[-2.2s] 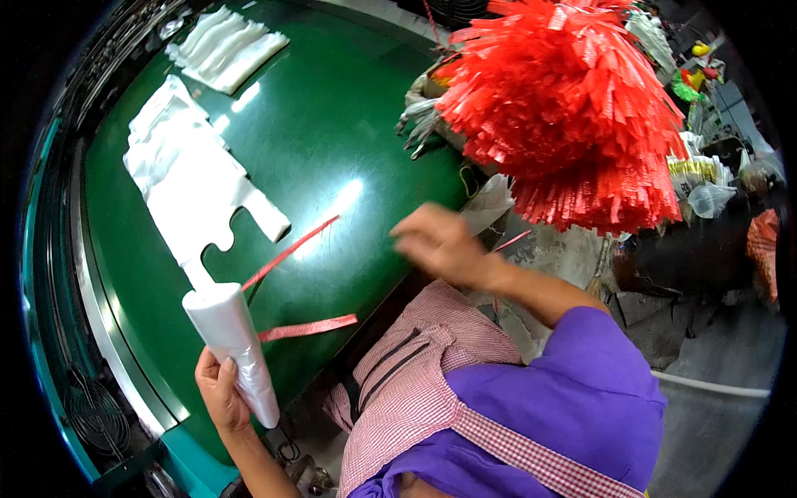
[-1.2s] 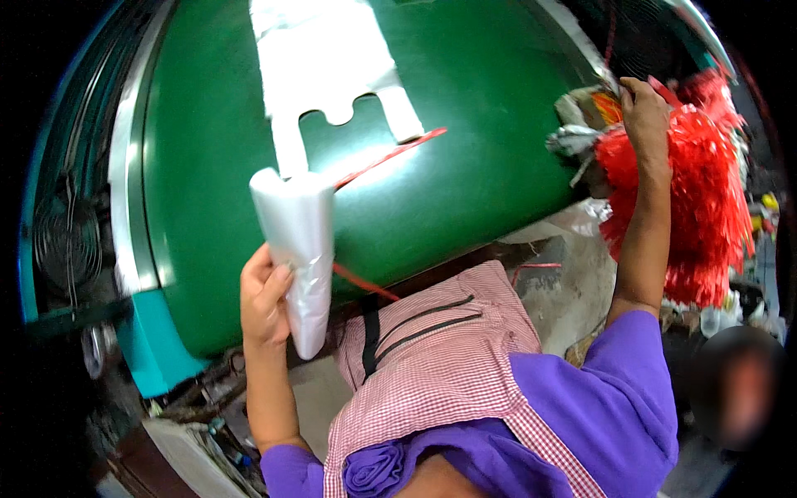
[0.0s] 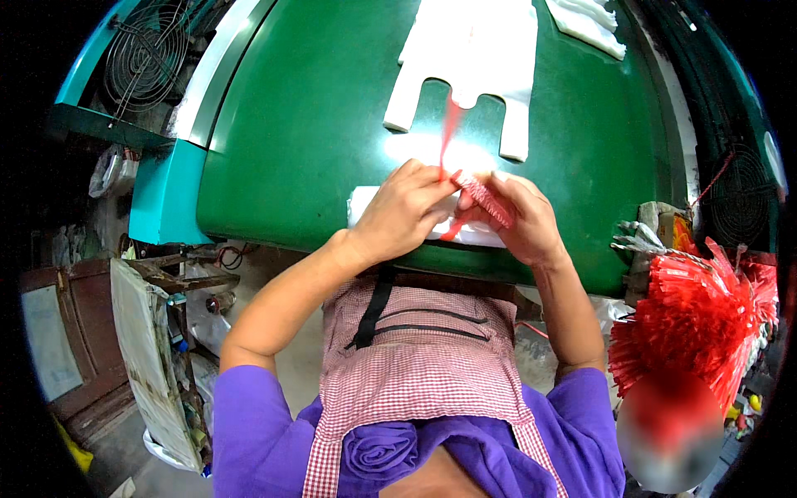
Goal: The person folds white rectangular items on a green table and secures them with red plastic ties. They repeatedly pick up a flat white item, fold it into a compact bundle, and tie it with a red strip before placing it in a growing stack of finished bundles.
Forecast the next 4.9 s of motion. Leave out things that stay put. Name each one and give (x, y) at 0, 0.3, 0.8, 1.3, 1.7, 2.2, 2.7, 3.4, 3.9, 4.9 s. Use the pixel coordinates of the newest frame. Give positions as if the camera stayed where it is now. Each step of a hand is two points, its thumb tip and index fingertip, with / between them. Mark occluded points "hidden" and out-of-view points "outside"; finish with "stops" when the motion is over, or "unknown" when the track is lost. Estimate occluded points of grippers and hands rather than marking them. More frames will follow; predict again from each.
white plastic bag bundle: (436, 220) (430, 209) (433, 198) (419, 198) (363, 130) (265, 43) (248, 53) stops
red plastic tie strip: (456, 178) (400, 162) (425, 196) (386, 190) (376, 137) (280, 42) (252, 41) stops
black electric floor fan: hidden hidden hidden hidden hidden hidden (189, 222) (189, 222) (192, 212) (217, 224)
white plastic bag bundle: (471, 47) (471, 47) (471, 47) (471, 47) (471, 47) (470, 35) (437, 69) hidden hidden hidden
left hand: (451, 211)/(458, 191) (418, 178)/(423, 175) (417, 217)/(417, 211) (366, 125)/(354, 134) (325, 150)/(298, 116) (267, 84)/(273, 63) (226, 273)/(222, 264) (165, 274)/(160, 269) (170, 215)/(164, 216) (193, 231)/(196, 223)
right hand: (491, 181)/(461, 187) (446, 220)/(446, 209) (441, 199)/(418, 189) (404, 263)/(411, 254) (384, 159)/(405, 150) (457, 88)/(462, 78) (454, 135)/(444, 112) (157, 238)/(151, 216) (175, 236)/(179, 220) (160, 252)/(163, 240)

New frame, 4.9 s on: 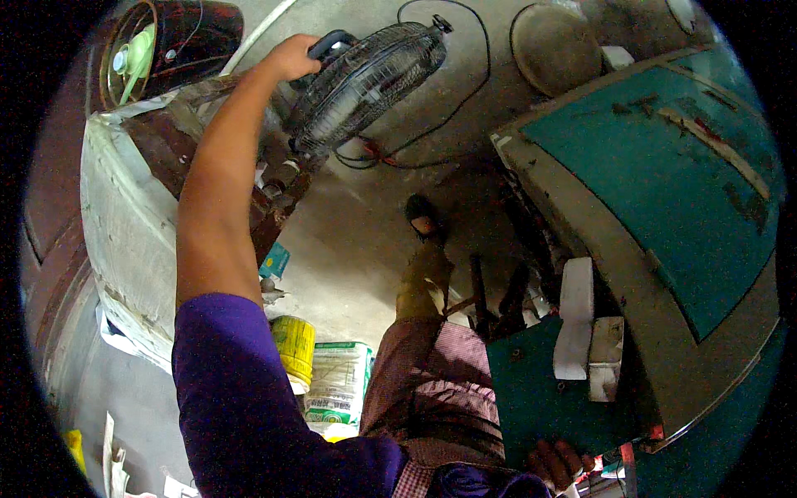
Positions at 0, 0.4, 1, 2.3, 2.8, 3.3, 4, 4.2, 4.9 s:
black electric floor fan: (367, 85) (371, 104) (368, 104) hidden hidden hidden hidden hidden hidden
white plastic bag bundle: hidden hidden hidden (638, 403) (611, 409) (610, 410) (616, 397) (620, 399) (592, 410)
left hand: (317, 68)/(329, 54) (320, 80)/(336, 65) (314, 71)/(326, 50) (488, 326)/(488, 318) (542, 399)/(569, 404) (565, 403)/(572, 407) (585, 404)/(591, 403) (606, 396)/(612, 390) (574, 403)/(580, 403)
right hand: (526, 467)/(532, 456) (527, 472)/(531, 462) (530, 471)/(531, 463) (605, 403)/(615, 404) (572, 410)/(588, 406) (569, 407)/(580, 411) (607, 387)/(622, 382) (588, 400)/(613, 393) (589, 404)/(602, 402)

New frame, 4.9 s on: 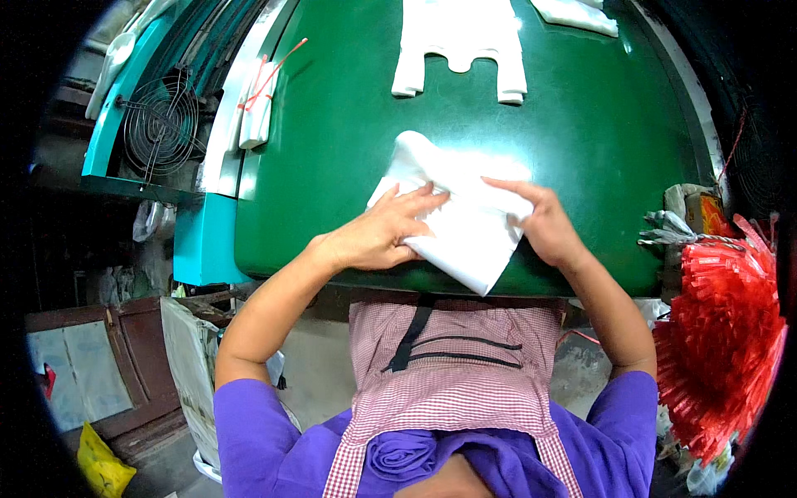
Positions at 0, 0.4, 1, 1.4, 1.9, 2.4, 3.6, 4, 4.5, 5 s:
white plastic bag bundle: (455, 212) (463, 197) (472, 222) (418, 257) (386, 225) (417, 183) (443, 226) (411, 175) (271, 103) (271, 103)
red plastic tie strip: hidden hidden hidden hidden (714, 220) (453, 235) (450, 209) (414, 168) (277, 94) (277, 94)
white plastic bag bundle: (461, 27) (461, 27) (461, 27) (461, 27) (461, 27) (461, 27) (461, 27) (461, 27) (456, 79) (457, 168)
left hand: (415, 249)/(436, 236) (427, 208)/(450, 198) (449, 219)/(459, 190) (415, 256)/(417, 237) (395, 227)/(414, 206) (411, 183)/(420, 158) (438, 186)/(426, 183) (379, 190)/(383, 164) (335, 155)/(325, 121) (404, 266)/(407, 258)
right hand: (500, 218)/(483, 186) (510, 224)/(485, 203) (535, 185)/(529, 169) (630, 165)/(619, 148) (684, 207)/(674, 195) (496, 310)/(492, 297) (473, 246)/(475, 235) (415, 155)/(411, 120) (475, 139)/(474, 132) (541, 282)/(522, 263)

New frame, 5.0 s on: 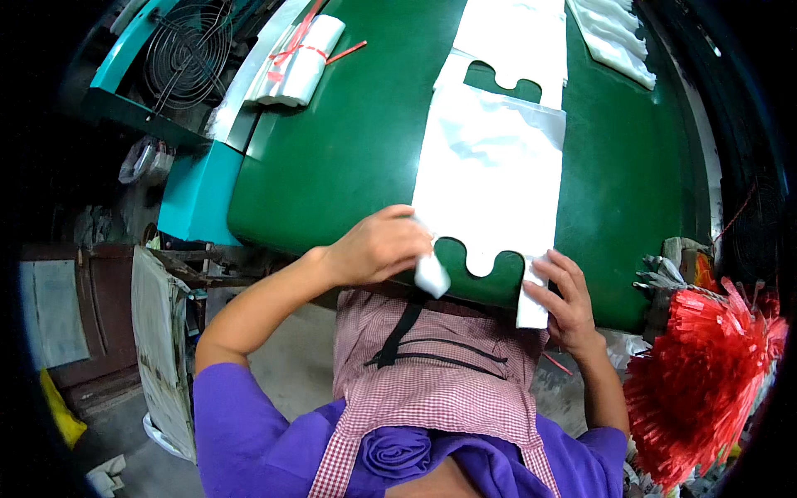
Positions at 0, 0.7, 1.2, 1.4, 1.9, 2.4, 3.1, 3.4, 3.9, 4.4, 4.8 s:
white plastic bag bundle: (489, 174) (486, 172) (488, 156) (494, 178) (493, 215) (490, 240) (458, 248) (467, 248) (468, 250) (477, 240) (495, 234)
red plastic tie strip: hidden hidden hidden hidden hidden hidden hidden hidden (627, 268) (522, 167) (488, 181)
left hand: (416, 258)/(421, 251) (481, 235)/(478, 227) (475, 205)/(478, 196) (464, 222)/(474, 213) (476, 212)/(491, 205) (429, 231)/(436, 212) (421, 248)/(421, 232) (428, 238)/(445, 218) (424, 241)/(439, 222) (458, 231)/(466, 214) (462, 207)/(465, 206)
right hand: (541, 301)/(531, 279) (521, 217)/(534, 180) (508, 281)/(522, 234) (564, 212)/(536, 197) (524, 251)/(502, 224) (500, 254)/(510, 234) (609, 234)/(591, 225) (549, 299)/(543, 295) (534, 254)/(522, 258) (487, 286)/(481, 289) (466, 253)/(470, 243)

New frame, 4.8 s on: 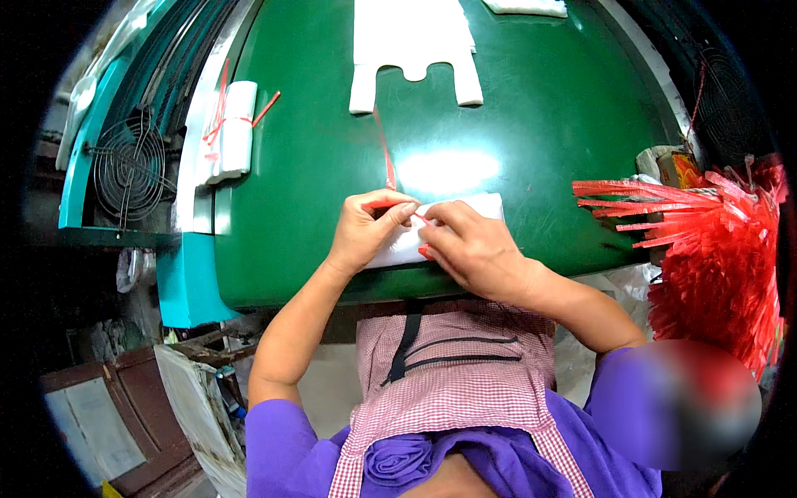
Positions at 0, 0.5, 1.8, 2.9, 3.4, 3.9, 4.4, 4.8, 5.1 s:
white plastic bag bundle: (430, 230) (420, 221) (275, 110) stops
red plastic tie strip: (394, 187) (435, 257) (270, 103) stops
white plastic bag bundle: (412, 35) (412, 35) (420, 169) (408, 150) (418, 225) (431, 221) (421, 243) (433, 261) (382, 279)
red plastic tie strip: hidden hidden hidden hidden hidden hidden hidden (621, 216) (534, 207)
left hand: (413, 211)/(418, 208) (427, 262)/(419, 255) (371, 295)/(382, 269) (413, 225)/(410, 191) (389, 269)/(403, 254) (397, 248)/(409, 230) (389, 226)/(386, 212) (412, 261)/(409, 243) (372, 279)/(378, 259)
right hand: (430, 253)/(429, 243) (425, 234)/(415, 231) (518, 283)/(492, 247) (438, 233)/(429, 187) (465, 211)/(446, 190) (489, 252)/(461, 224) (460, 219)/(463, 206) (618, 210)/(609, 217) (443, 267)/(434, 261)

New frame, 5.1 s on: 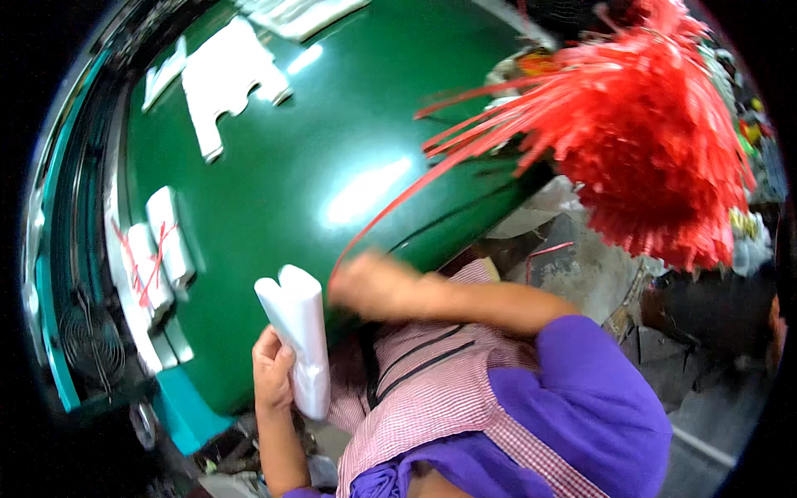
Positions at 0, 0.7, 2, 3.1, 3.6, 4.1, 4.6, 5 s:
white plastic bag bundle: (171, 237) (171, 237) (168, 242) (161, 255) stops
red plastic tie strip: (164, 233) (164, 233) (168, 244) (158, 250) stops
white plastic bag bundle: (300, 339) (312, 296) (211, 231) (164, 254) stops
red plastic tie strip: (405, 195) (276, 270) (218, 226) (167, 234) stops
white plastic bag bundle: (228, 75) (228, 75) (228, 75) (243, 155) (300, 246) (298, 239) (286, 232) (291, 229)
left hand: (292, 343)/(296, 322) (290, 292)/(280, 269) (189, 267)/(167, 261) (321, 336)/(299, 303) (326, 355)/(329, 336) (326, 290)/(320, 265) (298, 246)/(291, 229) (308, 267)/(305, 250)
right hand: (361, 295)/(353, 293) (312, 297)/(315, 291) (226, 232)/(215, 194) (304, 192)/(290, 170) (457, 282)/(411, 266) (350, 268)/(342, 255) (348, 274)/(320, 236) (378, 271)/(367, 259)

